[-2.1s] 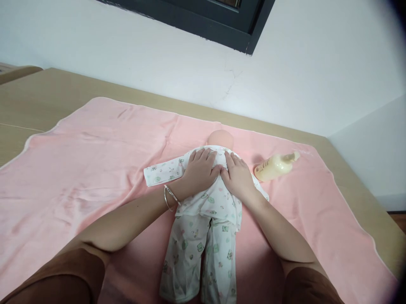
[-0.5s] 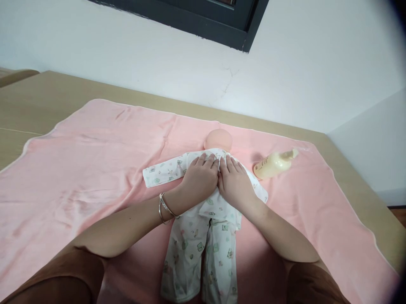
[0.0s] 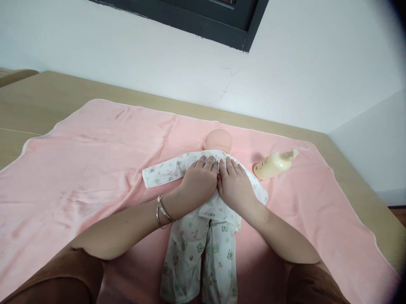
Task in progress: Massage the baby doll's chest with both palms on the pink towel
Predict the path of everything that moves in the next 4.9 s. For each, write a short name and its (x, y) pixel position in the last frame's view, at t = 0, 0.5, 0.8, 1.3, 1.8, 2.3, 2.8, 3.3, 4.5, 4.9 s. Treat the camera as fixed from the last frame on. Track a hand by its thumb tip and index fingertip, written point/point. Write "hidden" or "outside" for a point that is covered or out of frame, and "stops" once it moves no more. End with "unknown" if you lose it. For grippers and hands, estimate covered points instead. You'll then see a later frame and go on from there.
left hand: (214, 175)/(217, 163) (214, 174)/(215, 165) (215, 165)/(211, 152) (213, 175)/(213, 163) (214, 161)/(214, 151) (208, 156)/(216, 154) (208, 157)/(215, 151) (266, 220)/(263, 224) (225, 148)/(264, 155) (250, 207)/(279, 202)
right hand: (219, 176)/(220, 160) (221, 175)/(222, 161) (221, 166)/(224, 155) (222, 171)/(223, 159) (219, 168)/(222, 153) (213, 174)/(211, 157) (209, 175)/(208, 158) (278, 157)/(277, 142) (200, 238)/(198, 192) (274, 217)/(268, 165)

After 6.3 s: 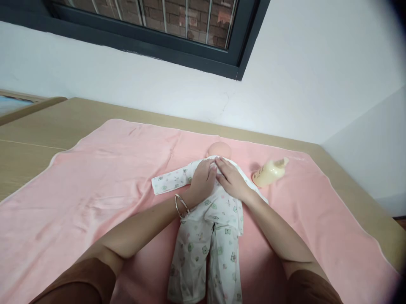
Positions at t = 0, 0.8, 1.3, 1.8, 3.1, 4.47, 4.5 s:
left hand: (214, 166)/(217, 162) (211, 166)/(214, 161) (216, 172)/(216, 161) stops
right hand: (217, 175)/(215, 161) (210, 191)/(202, 177) (220, 177)/(227, 165) (224, 170)/(228, 167) (224, 174)/(226, 165) stops

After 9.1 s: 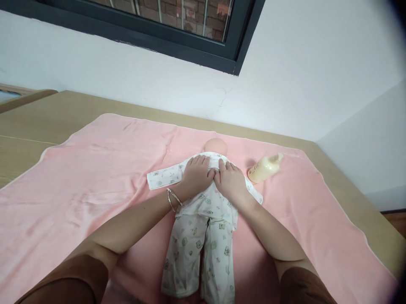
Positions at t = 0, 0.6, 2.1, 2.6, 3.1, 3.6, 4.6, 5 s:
left hand: (212, 169)/(211, 161) (212, 170)/(211, 161) (212, 169)/(211, 160) (212, 171)/(212, 162) (212, 171)/(212, 160) (211, 170)/(213, 160) (201, 158)/(208, 156) (213, 172)/(216, 162)
right hand: (217, 172)/(221, 160) (217, 172)/(221, 160) (218, 170)/(221, 160) (218, 172)/(222, 163) (217, 170)/(221, 161) (218, 169)/(220, 159) (210, 175)/(208, 162) (251, 157)/(245, 143)

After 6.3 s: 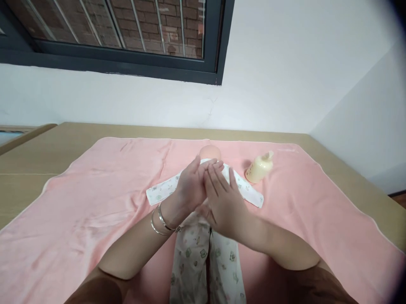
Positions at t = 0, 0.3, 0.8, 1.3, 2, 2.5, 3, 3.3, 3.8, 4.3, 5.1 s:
left hand: (201, 156)/(222, 158) (211, 168)/(227, 165) unknown
right hand: (196, 206)/(203, 174) (203, 212)/(204, 180) (200, 256)/(193, 205) (218, 239)/(225, 190) (196, 211)/(191, 182) (207, 180)/(211, 166) (207, 181)/(207, 167) (203, 191)/(199, 176) (210, 176)/(219, 167) (212, 174)/(218, 164) (213, 173)/(218, 169)

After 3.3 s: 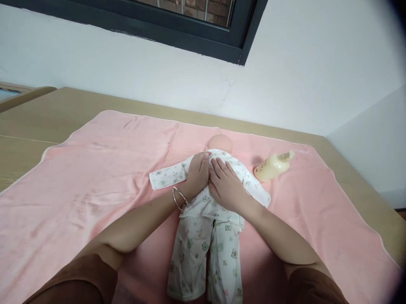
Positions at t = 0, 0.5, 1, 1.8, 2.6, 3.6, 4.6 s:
left hand: (205, 155)/(212, 156) (211, 161)/(213, 156) (214, 165)/(212, 155) (216, 166)/(214, 157) (217, 177)/(217, 164) (216, 168)/(215, 156) (217, 171)/(217, 160)
right hand: (209, 183)/(207, 166) (219, 168)/(228, 160) (220, 166)/(227, 156) (221, 165)/(226, 161) (222, 177)/(225, 163) (222, 167)/(228, 156) (222, 174)/(225, 162)

